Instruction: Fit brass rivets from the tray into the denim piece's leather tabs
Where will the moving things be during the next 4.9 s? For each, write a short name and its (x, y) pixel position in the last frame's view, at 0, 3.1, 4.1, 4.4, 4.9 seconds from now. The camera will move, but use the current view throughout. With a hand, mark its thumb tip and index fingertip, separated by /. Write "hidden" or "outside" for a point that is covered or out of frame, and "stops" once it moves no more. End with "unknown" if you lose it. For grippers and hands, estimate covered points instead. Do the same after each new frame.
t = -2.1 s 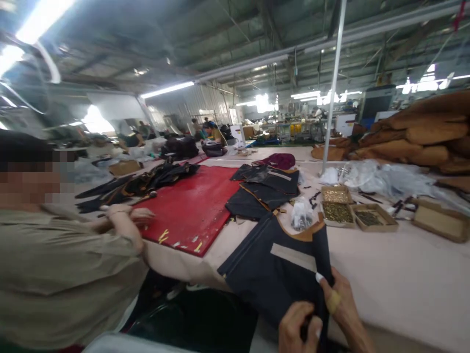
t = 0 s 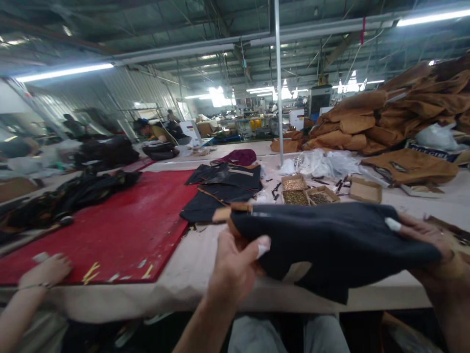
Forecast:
dark denim piece with leather tabs: (323, 245) hidden (283, 294) (288, 300) (295, 318)
white-edged tray of dark brass rivets: (295, 198) (284, 197) (292, 216) (299, 226) (303, 227)
right hand: (382, 232)/(374, 217) (300, 213)/(295, 208) (307, 233)/(310, 231) (306, 230)/(310, 227) (300, 229)/(304, 225)

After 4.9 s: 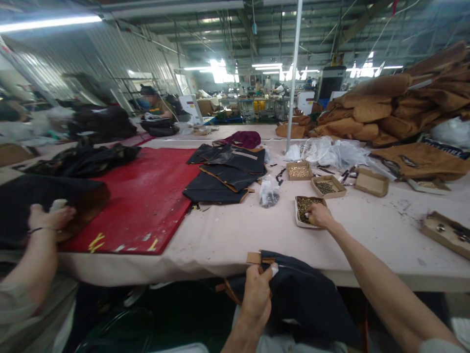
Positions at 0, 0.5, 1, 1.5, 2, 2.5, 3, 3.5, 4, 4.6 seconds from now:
dark denim piece with leather tabs: (301, 296) (303, 294) (304, 297) (301, 300) (300, 310) (294, 309) (291, 307) (296, 308) (300, 311) (295, 304)
left hand: (276, 263)/(266, 270) (279, 262)/(272, 264) (284, 266)/(278, 264) (280, 269)/(274, 268) (276, 272)/(273, 274) (282, 270)/(276, 281) (286, 273)/(285, 280) (288, 279)/(288, 288) (289, 280)/(288, 290) (289, 279)/(287, 278)
right hand: (304, 215)/(308, 211) (316, 212)/(315, 213) (341, 246)/(334, 242) (339, 244)/(334, 243) (338, 247)/(337, 249) (296, 274)/(294, 273) (294, 274)/(289, 273) (295, 271)/(296, 277) stops

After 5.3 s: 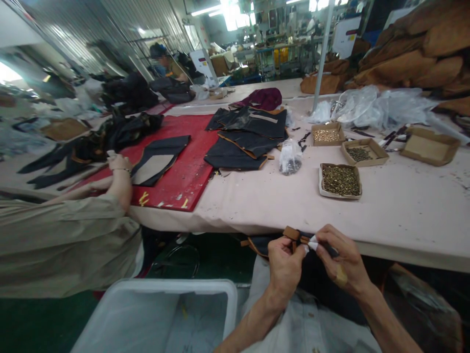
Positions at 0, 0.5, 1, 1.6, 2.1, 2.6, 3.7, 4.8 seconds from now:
dark denim piece with leather tabs: (313, 275) (309, 274) (306, 274) (307, 275) (305, 276) (305, 277) (311, 273) (297, 259)
left hand: (308, 247)/(308, 244) (309, 247)/(308, 243) (307, 242)/(309, 241) (305, 246)/(304, 238) (304, 237)/(304, 244) (309, 243)/(309, 242) (308, 241)/(307, 246) (294, 237)/(291, 239)
right hand: (318, 246)/(315, 247) (316, 248)/(312, 244) (318, 249)/(311, 243) (322, 249)/(319, 247) (319, 251)/(318, 250) (318, 252)/(314, 248) (314, 237)/(316, 239) (329, 188)/(333, 189)

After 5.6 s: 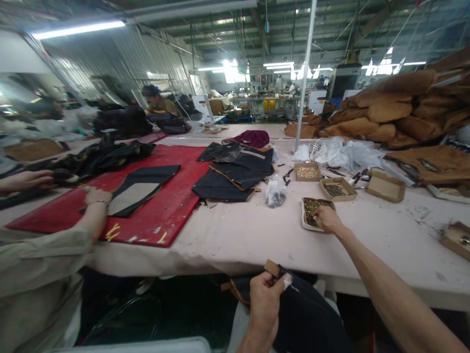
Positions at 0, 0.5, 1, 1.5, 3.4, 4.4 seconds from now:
dark denim piece with leather tabs: (300, 316) (297, 314) (308, 310) (309, 308) (299, 289) (299, 290)
left hand: (291, 274)/(289, 277) (286, 271)/(285, 273) (292, 270)/(290, 269) (293, 268)/(290, 267) (286, 269)/(283, 271) (284, 271)/(283, 273)
right hand: (312, 219)/(316, 218) (335, 240)/(332, 239) (349, 247)/(345, 244) (342, 240)/(342, 243) (337, 252)/(335, 252) (342, 254)/(336, 255)

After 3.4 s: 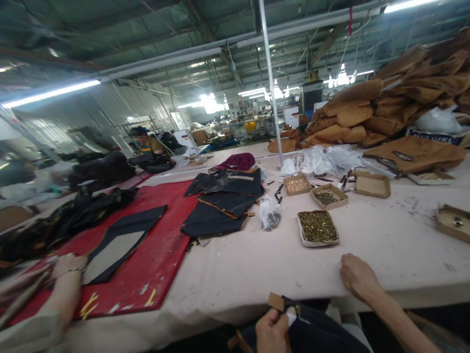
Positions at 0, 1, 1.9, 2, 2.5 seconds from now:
dark denim piece with leather tabs: (312, 331) (313, 332) outside (300, 349) (307, 352)
left hand: (294, 308)/(291, 310) (292, 311)/(292, 313) (300, 307)/(301, 320) (296, 310)/(298, 329) (304, 314)/(306, 329)
right hand: (346, 268)/(344, 268) (351, 269)/(346, 271) (313, 317)/(307, 318) (310, 320)/(304, 321) (312, 320)/(317, 323)

